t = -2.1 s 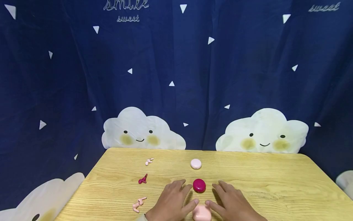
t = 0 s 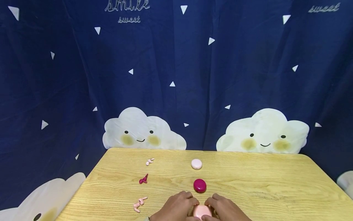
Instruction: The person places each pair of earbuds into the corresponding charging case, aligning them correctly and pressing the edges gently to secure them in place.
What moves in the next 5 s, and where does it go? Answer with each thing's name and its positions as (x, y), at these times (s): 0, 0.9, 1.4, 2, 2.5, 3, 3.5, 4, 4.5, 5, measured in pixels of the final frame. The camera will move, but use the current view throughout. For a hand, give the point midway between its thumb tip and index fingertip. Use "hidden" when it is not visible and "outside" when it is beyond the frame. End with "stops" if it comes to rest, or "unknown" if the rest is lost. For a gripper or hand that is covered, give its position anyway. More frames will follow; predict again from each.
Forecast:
peach-pink rectangular charging case: (202, 212) (202, 211) (201, 209) (201, 201) (200, 194) stops
left hand: (201, 213) (201, 211) (200, 210) (200, 202) (198, 193) (196, 189) stops
right hand: (205, 211) (205, 210) (205, 209) (204, 200) (206, 192) (207, 190) (208, 188) (208, 191) (208, 189) (208, 187)

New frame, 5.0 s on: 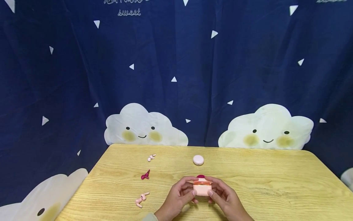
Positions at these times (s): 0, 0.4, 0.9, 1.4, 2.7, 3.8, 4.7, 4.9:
left hand: (198, 185) (197, 184) (197, 184) (197, 184) (153, 190) (142, 201) (141, 201) (146, 196)
right hand: (210, 184) (210, 184) (211, 183) (208, 189) stops

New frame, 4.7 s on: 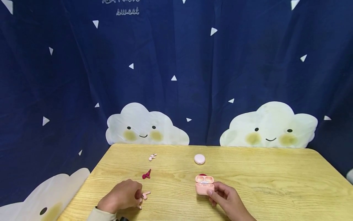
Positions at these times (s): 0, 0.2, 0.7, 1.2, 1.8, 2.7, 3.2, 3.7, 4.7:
peach-pink earbud: (140, 205) (144, 198) (167, 183) (184, 177) (194, 175) (197, 180) stops
left hand: (141, 200) (147, 195) (169, 183) (185, 177) (196, 175) (199, 180) (199, 180) (198, 179) (170, 179)

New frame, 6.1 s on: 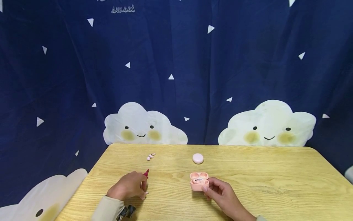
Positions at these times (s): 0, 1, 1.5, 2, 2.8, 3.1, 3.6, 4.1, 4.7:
peach-pink earbud: (146, 194) (147, 194) (150, 189) (154, 183) (173, 172) (180, 170) (192, 173) (196, 175) (203, 180)
left hand: (146, 194) (148, 194) (150, 188) (154, 182) (175, 171) (182, 170) (197, 174) (200, 175) (206, 181)

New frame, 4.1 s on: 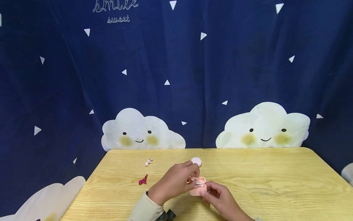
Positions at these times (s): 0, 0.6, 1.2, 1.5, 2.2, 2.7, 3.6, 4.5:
peach-pink earbud: (194, 179) (200, 183) (201, 184) stops
left hand: (197, 178) (203, 184) (204, 185) (204, 186) (205, 186) (204, 185) (202, 182) (195, 178)

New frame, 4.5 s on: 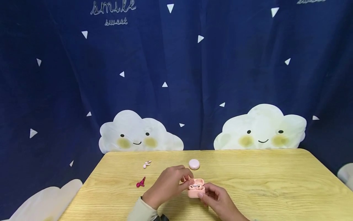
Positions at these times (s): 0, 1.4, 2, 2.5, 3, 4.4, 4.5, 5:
left hand: (193, 180) (191, 190) (190, 189) (189, 184) (190, 184) (190, 185) stops
right hand: (201, 192) (202, 191) (203, 184) (204, 183) (203, 184) (202, 185) stops

